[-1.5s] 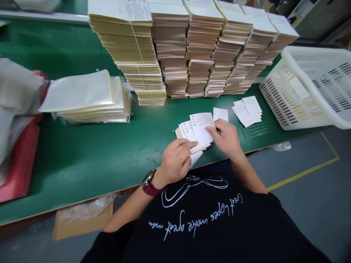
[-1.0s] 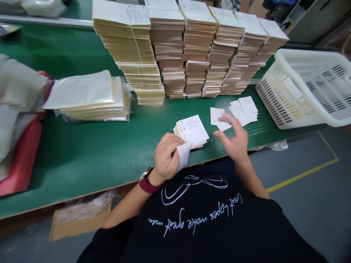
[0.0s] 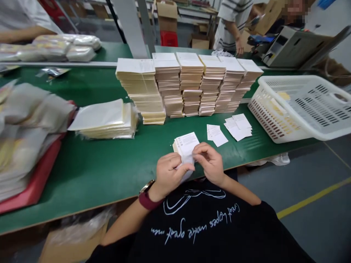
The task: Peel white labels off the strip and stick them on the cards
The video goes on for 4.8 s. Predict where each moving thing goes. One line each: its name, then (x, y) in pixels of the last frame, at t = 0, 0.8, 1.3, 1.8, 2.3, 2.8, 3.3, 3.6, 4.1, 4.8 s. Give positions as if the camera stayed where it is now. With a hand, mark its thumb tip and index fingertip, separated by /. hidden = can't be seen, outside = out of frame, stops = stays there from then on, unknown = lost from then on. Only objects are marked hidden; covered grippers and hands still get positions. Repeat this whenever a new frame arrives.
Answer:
white label backing strip: (188, 157) (187, 163) (187, 169) (186, 168) (186, 167) (187, 169) (179, 168) (184, 172) (187, 171) (190, 168)
white printed card: (189, 142) (189, 142) (189, 142) (189, 142) (189, 142) (194, 144) (223, 136) stops
small white label: hidden hidden hidden hidden hidden hidden hidden hidden (204, 150) (192, 151)
left hand: (195, 162)/(177, 175) (179, 166)/(186, 159) (180, 171)/(185, 170) (180, 171)/(184, 171) (181, 170)/(184, 170) (181, 170)/(184, 171) (179, 162)/(179, 169) (184, 168)/(187, 166) (184, 167)/(188, 166) (184, 168)/(190, 167)
right hand: (195, 155)/(195, 156) (193, 159)/(191, 159) (195, 143)/(195, 145) (194, 145)/(194, 148) (195, 140)/(202, 133) (195, 144)/(200, 148) (199, 163)/(198, 148) (190, 167)/(188, 163) (209, 146)/(207, 147) (194, 144)/(198, 142)

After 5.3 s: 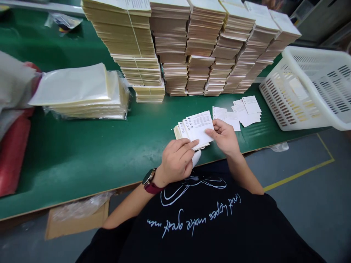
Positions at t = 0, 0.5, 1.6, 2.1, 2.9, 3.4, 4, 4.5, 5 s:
white label backing strip: (196, 157) (192, 159) (196, 156) (200, 163) (200, 156) (200, 155) (196, 151) (194, 156) (204, 160)
white printed card: (201, 129) (218, 126) stops
white printed card: hidden (198, 130) (198, 130) (198, 130) (198, 130) (198, 130) (202, 127) (221, 123) (222, 125)
small white label: hidden hidden hidden (218, 155) (201, 134) (199, 135) (204, 133) hidden hidden
left hand: (189, 157)/(196, 156) (189, 155)/(194, 157) (200, 159)/(187, 166) (203, 165)/(198, 167) (194, 160)/(195, 161) (195, 159)/(196, 160) (197, 155)/(195, 157) (199, 158)/(196, 157) (211, 173)/(197, 168)
right hand: (204, 130)/(206, 129) (225, 129)/(232, 114) (202, 157)/(204, 153) (227, 149)/(227, 152) (208, 132)/(210, 135) (206, 133)/(207, 137) (204, 131)/(207, 135) (224, 134)/(229, 122) (208, 158)/(209, 151)

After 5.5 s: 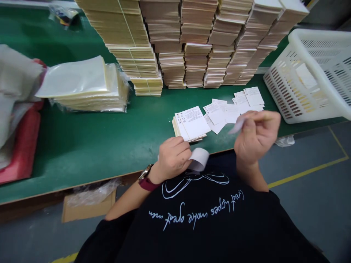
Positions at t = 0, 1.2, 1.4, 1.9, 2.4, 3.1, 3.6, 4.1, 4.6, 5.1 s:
white label backing strip: (199, 158) (195, 150) (196, 151) (196, 151) (195, 148) (199, 151) (199, 149) (200, 147) (198, 141) (198, 144)
white printed card: (194, 122) (194, 119) (197, 119) (201, 119) (223, 117) (223, 117) (223, 117) hidden hidden hidden
small white label: (237, 126) (197, 126) (199, 126) (203, 125) hidden hidden hidden hidden hidden hidden
small white label: hidden hidden hidden hidden hidden hidden (227, 122) (200, 124) stops
left hand: (197, 155)/(186, 161) (195, 150)/(189, 154) (195, 150)/(189, 154) (195, 150)/(190, 154) (191, 142)/(196, 140) (205, 151)/(189, 160) (205, 158)/(192, 165) (194, 154)/(194, 156) (194, 148)/(194, 151) (193, 150)/(200, 147)
right hand: (241, 119)/(243, 121) (199, 123)/(205, 123) (205, 118)/(207, 126) (215, 114)/(211, 116) (204, 151)/(207, 141) (204, 151)/(207, 146) (231, 124)/(230, 126) (205, 120)/(207, 124) (205, 117)/(210, 118) (202, 122)/(207, 114)

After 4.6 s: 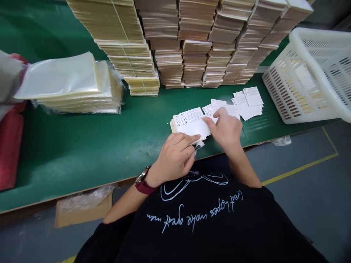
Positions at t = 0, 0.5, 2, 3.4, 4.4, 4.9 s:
white label backing strip: (199, 145) (198, 149) (196, 153) (189, 155) (187, 161) (213, 159)
white printed card: (195, 122) (199, 122) (215, 114) hidden hidden hidden
white printed card: hidden hidden (193, 125) (223, 120) (232, 118) (240, 121)
left hand: (194, 153)/(194, 156) (193, 155)/(200, 151) (190, 150)/(195, 150) (183, 148)/(183, 153) (180, 150)/(185, 155) (210, 152)/(207, 158)
right hand: (205, 120)/(210, 121) (202, 126)/(207, 116) (221, 115)/(220, 119) (225, 120)/(225, 119) (237, 116)/(239, 109) (217, 168)/(218, 161)

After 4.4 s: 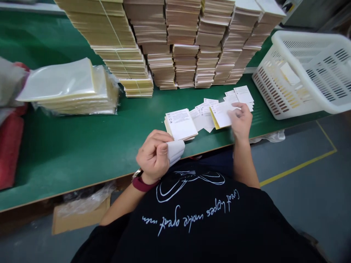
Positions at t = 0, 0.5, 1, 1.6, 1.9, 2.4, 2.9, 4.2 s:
white label backing strip: (175, 151) (202, 149) (222, 154) (221, 147) (223, 147) (216, 145) (213, 146) (214, 146)
small white label: hidden hidden hidden hidden hidden (234, 125) (200, 120) (204, 119)
left hand: (167, 140)/(174, 146) (195, 141)/(195, 149) (211, 156)/(225, 151) (215, 143)/(217, 148) (216, 145)/(218, 149) (209, 143)/(210, 142) (207, 146)/(208, 145) (207, 146)/(207, 143)
right hand: (227, 112)/(229, 106) (205, 159)/(205, 151) (224, 149)/(219, 148) (224, 144)/(222, 140) (227, 146)/(226, 145) (243, 124)/(243, 122) (203, 117)/(202, 118) (202, 109)/(207, 103)

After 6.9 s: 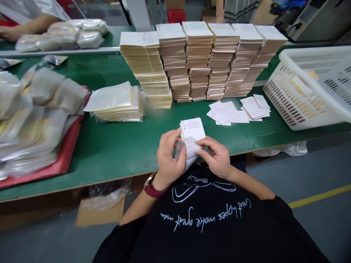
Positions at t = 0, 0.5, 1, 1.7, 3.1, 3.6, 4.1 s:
white label backing strip: (189, 150) (196, 154) (191, 149) (192, 151) (191, 148) stops
white printed card: (193, 129) (193, 129) (193, 129) (194, 129) (205, 111) stops
small white label: hidden (211, 131) (195, 133) (197, 135) hidden hidden hidden
small white label: hidden hidden hidden hidden (196, 145) (192, 131) (194, 133)
left hand: (183, 146)/(187, 140) (187, 151)/(191, 150) (187, 152)/(191, 149) (188, 153)/(192, 153) (187, 149)/(189, 149) stops
right hand: (195, 153)/(192, 147) (216, 130)/(214, 131) (198, 128)/(198, 131) (196, 129)/(205, 128) (207, 145)/(202, 146) (195, 126)/(196, 130) (200, 122)/(206, 117)

